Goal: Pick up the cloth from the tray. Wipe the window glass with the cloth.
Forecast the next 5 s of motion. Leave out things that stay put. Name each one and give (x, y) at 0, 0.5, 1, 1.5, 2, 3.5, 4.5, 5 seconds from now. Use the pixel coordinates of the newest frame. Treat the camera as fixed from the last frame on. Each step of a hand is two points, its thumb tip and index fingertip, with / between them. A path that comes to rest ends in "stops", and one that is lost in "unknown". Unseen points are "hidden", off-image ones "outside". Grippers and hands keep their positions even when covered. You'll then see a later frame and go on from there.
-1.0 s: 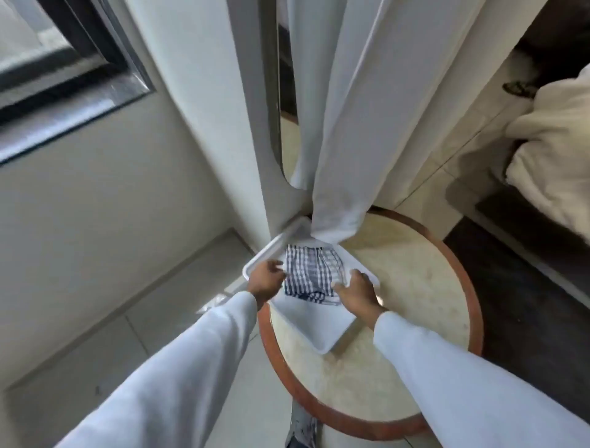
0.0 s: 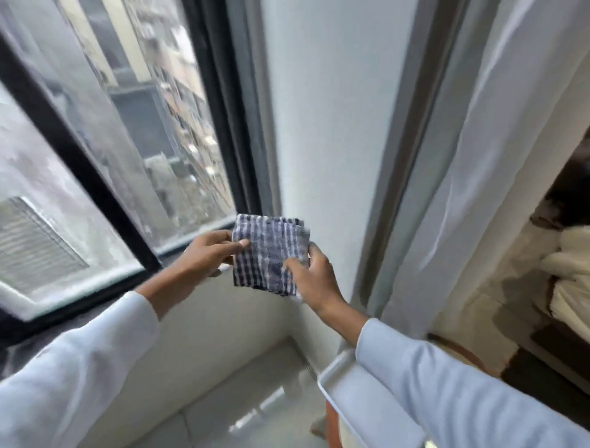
folded checkered cloth: (270, 254) outside outside outside outside outside outside outside
left hand: (247, 242)/(246, 250) outside unknown
right hand: (288, 260)/(287, 256) outside outside outside outside outside outside outside

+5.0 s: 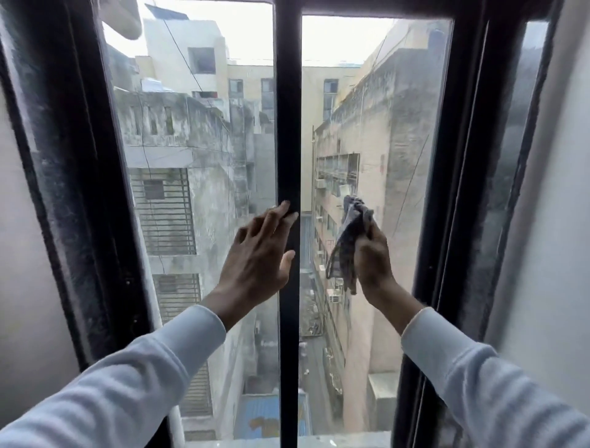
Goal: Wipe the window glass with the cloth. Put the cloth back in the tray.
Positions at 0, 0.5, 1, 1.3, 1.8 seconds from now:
folded checkered cloth: (349, 242) (303, 304) outside outside outside
left hand: (296, 257)/(290, 211) (253, 238)/(269, 247) outside outside outside
right hand: (354, 224)/(337, 221) (377, 266)/(332, 279) outside outside outside

